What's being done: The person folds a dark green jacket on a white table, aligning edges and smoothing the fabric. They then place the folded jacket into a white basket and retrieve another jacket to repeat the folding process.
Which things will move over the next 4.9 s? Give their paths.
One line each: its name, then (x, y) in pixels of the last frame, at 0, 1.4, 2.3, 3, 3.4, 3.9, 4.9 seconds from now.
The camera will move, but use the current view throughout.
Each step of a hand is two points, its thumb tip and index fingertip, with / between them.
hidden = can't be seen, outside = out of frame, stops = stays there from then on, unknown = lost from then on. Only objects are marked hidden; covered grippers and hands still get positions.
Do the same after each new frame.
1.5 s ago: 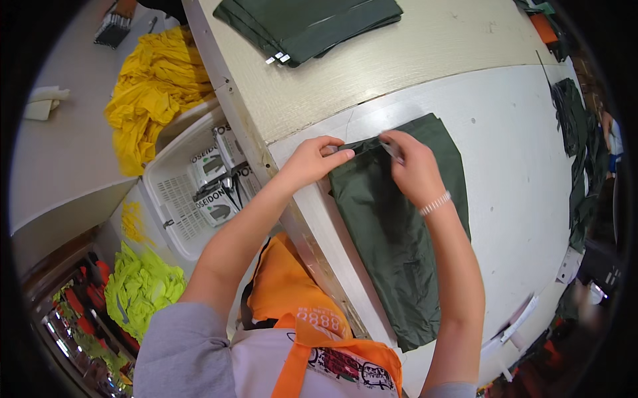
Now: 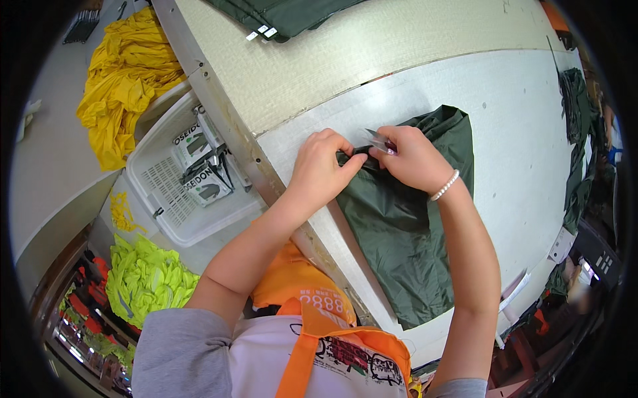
dark green rain garment: (409, 219) (402, 221) (402, 219) (399, 217) (399, 219) (405, 211) (424, 236)
pink thread snips: (381, 142) (394, 143) (382, 137) (389, 144) (373, 142) (460, 104) (493, 153)
left hand: (358, 159)/(345, 154) (357, 138)/(371, 147) (363, 145)/(360, 134) (358, 133)/(356, 130) (358, 130)/(357, 129) (254, 208)/(238, 214) (360, 169)/(358, 143)
right hand: (375, 151)/(384, 151) (381, 141)/(385, 134) (377, 139)/(376, 132) (382, 150)/(396, 137) (372, 146)/(381, 144) (451, 111)/(457, 104) (465, 182)/(465, 164)

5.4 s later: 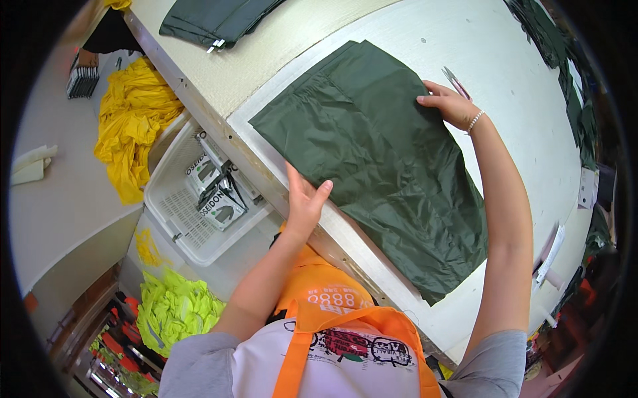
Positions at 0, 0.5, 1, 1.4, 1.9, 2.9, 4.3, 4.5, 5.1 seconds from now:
dark green rain garment: (381, 164) (392, 163) (408, 180) (397, 170) (396, 152) (374, 181) (365, 179) stops
pink thread snips: (457, 84) (457, 84) (457, 84) (457, 84) (457, 84) (440, 84) hidden hidden (440, 77)
left hand: (329, 178)/(297, 145) (340, 164)/(330, 133) (318, 155)/(327, 143) (309, 141)/(306, 138) (318, 136)/(342, 102) (361, 95)/(356, 90) (370, 81)/(365, 79) (370, 82)/(365, 80) (240, 120)/(235, 128)
right hand: (416, 96)/(409, 86) (417, 114)/(402, 76) (413, 96)/(423, 90) (419, 81)/(428, 97) (419, 97)/(417, 101) (440, 90)/(441, 87) (377, 95)/(372, 105) (375, 95)/(369, 104) (435, 81)/(443, 71)

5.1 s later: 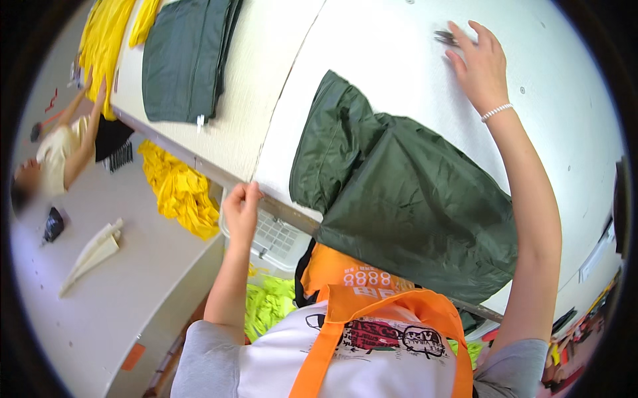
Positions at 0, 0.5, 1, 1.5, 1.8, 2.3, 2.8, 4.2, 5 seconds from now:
dark green rain garment: (404, 199) (407, 200) (409, 176) (422, 169) (416, 154) (422, 159) (441, 171) (449, 173) (448, 178)
pink thread snips: (451, 39) (466, 38) stops
left hand: (261, 184)/(260, 191) (366, 182)/(357, 138) (330, 192)/(294, 175) (319, 161)/(337, 170) (334, 178)/(291, 160) (337, 140)/(317, 133) (369, 119)/(368, 78) (433, 148)/(439, 101) (439, 126)/(448, 86)
right hand: (446, 50)/(450, 32) (403, 132)/(401, 118) (398, 90)/(413, 88) (422, 78)/(425, 76) (409, 63)/(425, 69) (464, 84)/(476, 62) (382, 92)/(386, 56) (510, 241)/(505, 247) (504, 226)/(533, 211)

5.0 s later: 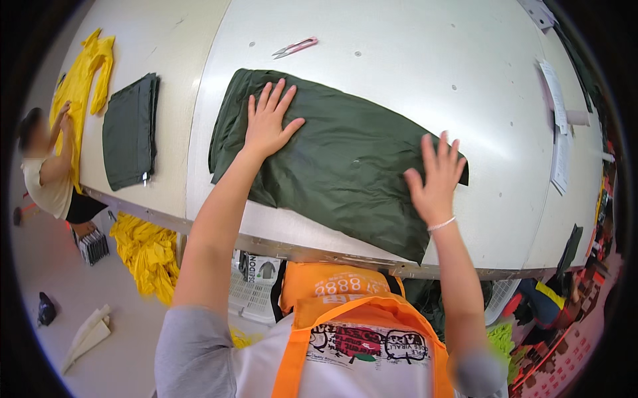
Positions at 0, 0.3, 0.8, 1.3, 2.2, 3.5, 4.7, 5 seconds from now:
dark green rain garment: (337, 159) (337, 161) (333, 153) (325, 182) (350, 191) (364, 211) (352, 212) (344, 207)
left hand: (302, 119)/(294, 87) (304, 116)/(298, 83) (360, 166)/(359, 133) (325, 185)/(347, 169) (311, 222)/(300, 212) (299, 257)/(309, 245) (313, 230)/(299, 232) (319, 230)/(294, 222)
right hand: (406, 169)/(425, 138) (379, 201)/(400, 163) (420, 215)/(438, 192) (304, 130)/(320, 115) (394, 194)/(414, 188) (416, 260)/(413, 245) (376, 235)/(417, 204) (371, 224)/(402, 193)

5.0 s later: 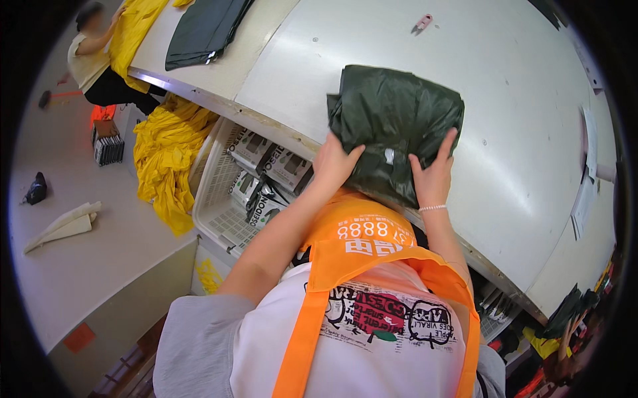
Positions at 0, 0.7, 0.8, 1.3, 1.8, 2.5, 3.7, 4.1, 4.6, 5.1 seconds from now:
dark green rain garment: (394, 129) (345, 69) (347, 72) (429, 94) (485, 236) (396, 170) (428, 167) (437, 176) (416, 146) (414, 146)
dark green storage pouch: (205, 30) (205, 30) (205, 30) (298, 21) (421, 113) (410, 93) (431, 112) (499, 133) (459, 100) (448, 97)
left hand: (361, 148)/(338, 135) (321, 109)/(322, 111) (274, 48)/(271, 47) (319, 76)/(316, 50) (412, 160)/(417, 151) (371, 118)/(371, 114) (436, 190)/(438, 183) (400, 142)/(425, 103) (394, 155)/(399, 146) (395, 159)/(400, 149)
right hand: (413, 155)/(451, 128) (357, 99)/(365, 99) (359, 104)/(369, 105) (408, 123)/(426, 107) (476, 243)/(485, 237) (401, 195)/(418, 188) (405, 156)/(417, 151) (464, 156)/(481, 150) (451, 128)/(458, 133) (454, 123)/(453, 117)

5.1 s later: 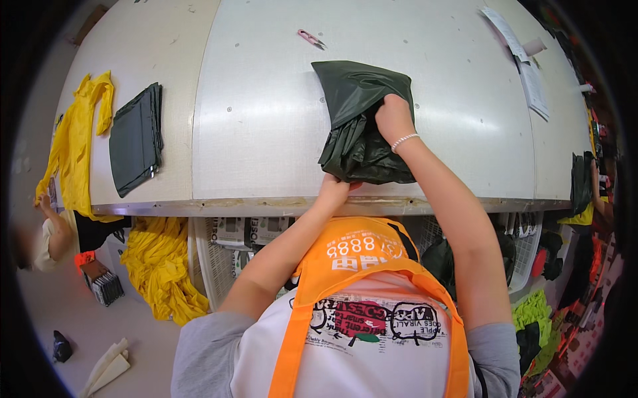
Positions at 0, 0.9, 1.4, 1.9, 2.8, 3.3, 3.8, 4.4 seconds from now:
dark green rain garment: (361, 149) (362, 163) (365, 141) (407, 133) (439, 133) (445, 130) (447, 149) (452, 155)
dark green storage pouch: (362, 92) (371, 102) (368, 93) (391, 88) (403, 98) (411, 100) (413, 117) (411, 126)
left hand: (352, 171)/(351, 159) (351, 174)/(352, 168) (348, 164)/(353, 156) (388, 170)/(397, 146) (426, 138)/(442, 115) (435, 132)/(456, 109) (431, 163)/(444, 151) (429, 175)/(449, 157)
right hand: (381, 109)/(377, 105) (352, 117)/(357, 98) (393, 185)/(391, 168) (395, 163)/(394, 151) (428, 157)/(429, 147) (433, 153)/(434, 149) (457, 166)/(462, 162) (455, 184)/(451, 179)

